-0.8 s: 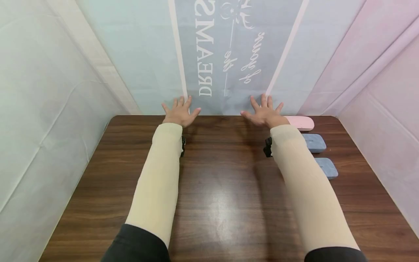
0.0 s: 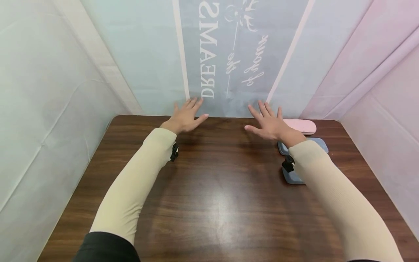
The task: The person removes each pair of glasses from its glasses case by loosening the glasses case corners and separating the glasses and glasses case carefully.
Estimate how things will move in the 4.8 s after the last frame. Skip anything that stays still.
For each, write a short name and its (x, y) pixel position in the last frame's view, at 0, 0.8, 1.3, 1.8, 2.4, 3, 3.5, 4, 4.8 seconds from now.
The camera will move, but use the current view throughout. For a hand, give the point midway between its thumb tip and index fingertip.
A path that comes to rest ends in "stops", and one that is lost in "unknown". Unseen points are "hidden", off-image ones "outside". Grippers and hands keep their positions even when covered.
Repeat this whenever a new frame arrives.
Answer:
blue-grey glasses case: (296, 176) (296, 176) (296, 176) (296, 176) (296, 176) (296, 176) (306, 170) stops
left hand: (208, 105) (228, 118) (247, 131) (266, 142) (289, 156) (298, 167) (302, 174) stops
right hand: (251, 114) (261, 132) (277, 141) (291, 149) (315, 159) (329, 170) (329, 174) stops

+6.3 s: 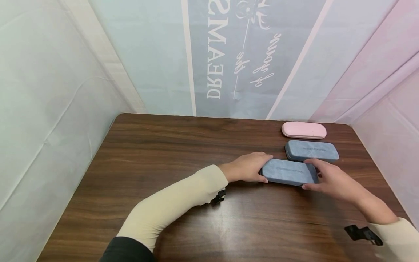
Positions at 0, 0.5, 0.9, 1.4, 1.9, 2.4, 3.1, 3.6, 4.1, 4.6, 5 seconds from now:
blue-grey glasses case: (289, 172) (274, 170) (262, 168) (248, 165) (239, 163) (234, 161) stops
left hand: (275, 169) (260, 167) (248, 166) (234, 164) (224, 162) (220, 160) (221, 164) stops
right hand: (307, 176) (293, 172) (281, 171) (267, 167) (257, 164) (251, 162) stops

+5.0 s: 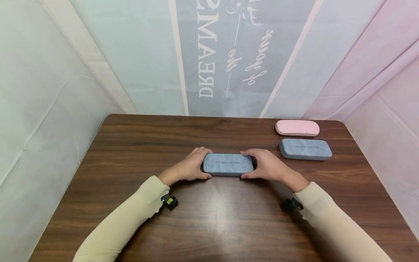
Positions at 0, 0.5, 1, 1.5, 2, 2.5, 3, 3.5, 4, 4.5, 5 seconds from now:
right hand: (244, 166) (244, 164) (245, 162) (246, 160) (247, 153) stops

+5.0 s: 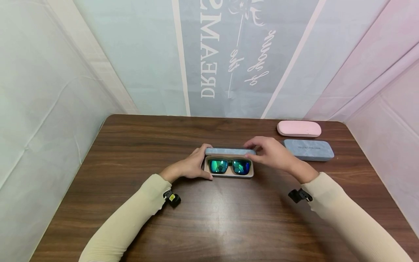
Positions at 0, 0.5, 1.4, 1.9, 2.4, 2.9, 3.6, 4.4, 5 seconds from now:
right hand: (248, 153) (249, 154) (238, 166) (237, 169) (236, 169) stops

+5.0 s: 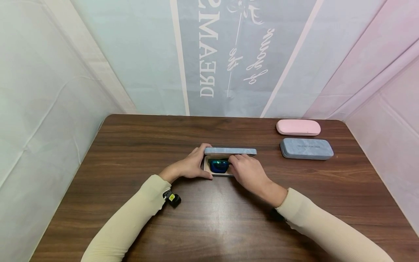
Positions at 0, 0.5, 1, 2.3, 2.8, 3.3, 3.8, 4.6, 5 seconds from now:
sunglasses with green mirrored lenses: (228, 164) (228, 164) (228, 165) (230, 168) (231, 174) (228, 184) (221, 195) (212, 207) (208, 209)
right hand: (233, 166) (233, 167) (234, 167) (237, 171) (238, 176) (236, 185) (228, 196) (217, 208) (214, 211)

